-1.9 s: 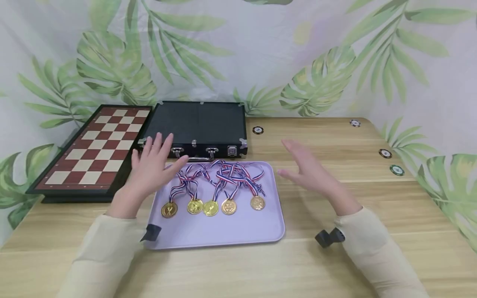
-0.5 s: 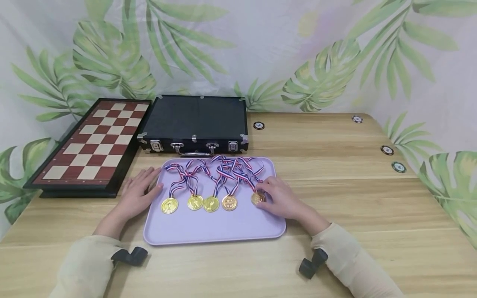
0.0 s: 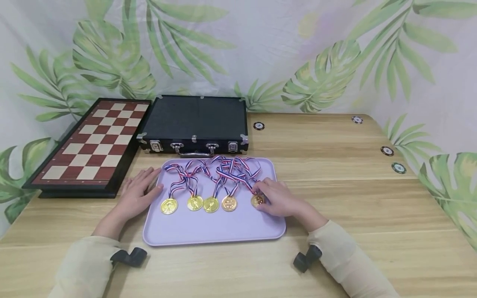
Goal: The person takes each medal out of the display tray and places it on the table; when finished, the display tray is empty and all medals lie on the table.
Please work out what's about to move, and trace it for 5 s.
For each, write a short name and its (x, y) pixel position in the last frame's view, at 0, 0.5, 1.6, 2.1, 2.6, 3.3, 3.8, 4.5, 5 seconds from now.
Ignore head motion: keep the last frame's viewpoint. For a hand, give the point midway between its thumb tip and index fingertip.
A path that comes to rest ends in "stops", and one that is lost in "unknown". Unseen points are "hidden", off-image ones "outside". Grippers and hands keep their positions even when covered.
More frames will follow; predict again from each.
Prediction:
bronze medal with striped ribbon: (258, 200) (259, 199) (287, 142) (306, 108) (320, 82) (299, 104) (291, 147) (288, 170) (286, 171)
right hand: (246, 199) (246, 198) (279, 140) (297, 105) (309, 81) (288, 101) (282, 145) (277, 167) (274, 164)

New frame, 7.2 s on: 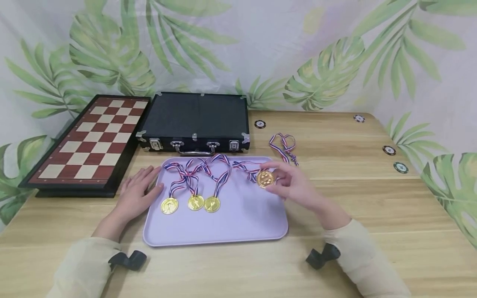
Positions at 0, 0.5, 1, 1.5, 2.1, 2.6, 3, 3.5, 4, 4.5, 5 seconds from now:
copper medal with striped ribbon: (265, 179) (335, 132) (336, 104) (313, 136) (308, 169) (304, 171) stops
right hand: (255, 178) (322, 130) (322, 101) (302, 134) (296, 166) (296, 166) (270, 159) (208, 192) (204, 203) (209, 204) (211, 203)

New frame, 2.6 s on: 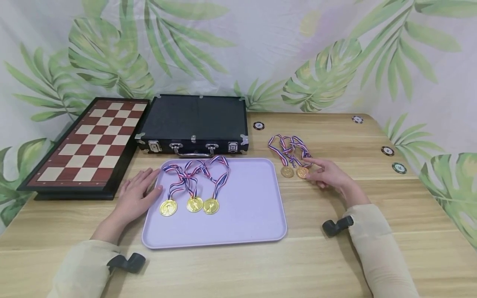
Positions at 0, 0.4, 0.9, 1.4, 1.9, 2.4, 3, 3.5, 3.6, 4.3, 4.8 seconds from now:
gold medal with striped ribbon: (211, 206) (211, 206) (211, 206) (211, 206) (217, 206) (218, 205) (221, 199) (255, 172) (267, 165) (359, 124) (343, 103)
right hand: (294, 167) (269, 160) (207, 194) (203, 205) (208, 206) (210, 205) (210, 196) (247, 170) (258, 164) (349, 123) (333, 102)

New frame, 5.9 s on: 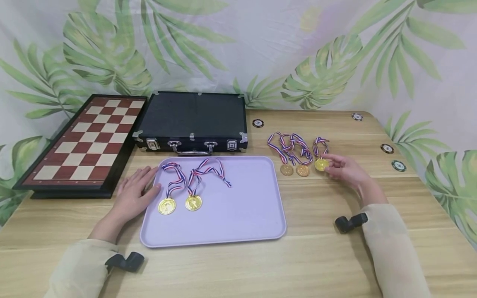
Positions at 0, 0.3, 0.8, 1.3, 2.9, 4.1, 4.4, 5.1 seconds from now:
gold medal with striped ribbon: (322, 164) (321, 171) stops
gold medal with striped ribbon: (194, 203) (194, 203) (194, 203) (194, 203) (201, 197) (293, 144) (345, 128) (371, 118)
right hand: (313, 162) (311, 168) (311, 168) (282, 153) (190, 198) (282, 140) (333, 126) (358, 115)

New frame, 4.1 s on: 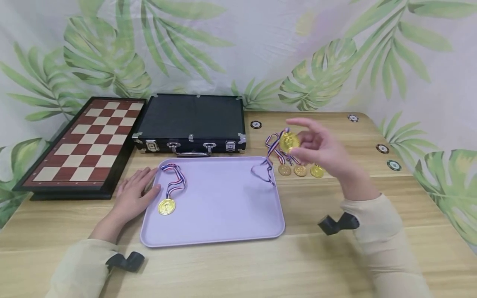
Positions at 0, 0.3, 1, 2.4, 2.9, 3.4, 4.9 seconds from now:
gold medal with striped ribbon: (290, 143) (340, 127) (366, 118) (333, 171) (333, 171) hidden (333, 171)
right hand: (279, 140) (328, 126) (353, 115) (323, 166) (322, 168) (275, 149) (159, 206)

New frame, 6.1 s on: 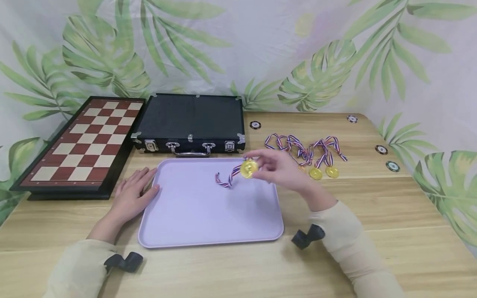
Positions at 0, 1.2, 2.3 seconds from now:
gold medal with striped ribbon: (250, 169) (381, 124) hidden
right hand: (241, 166) (373, 123) unknown

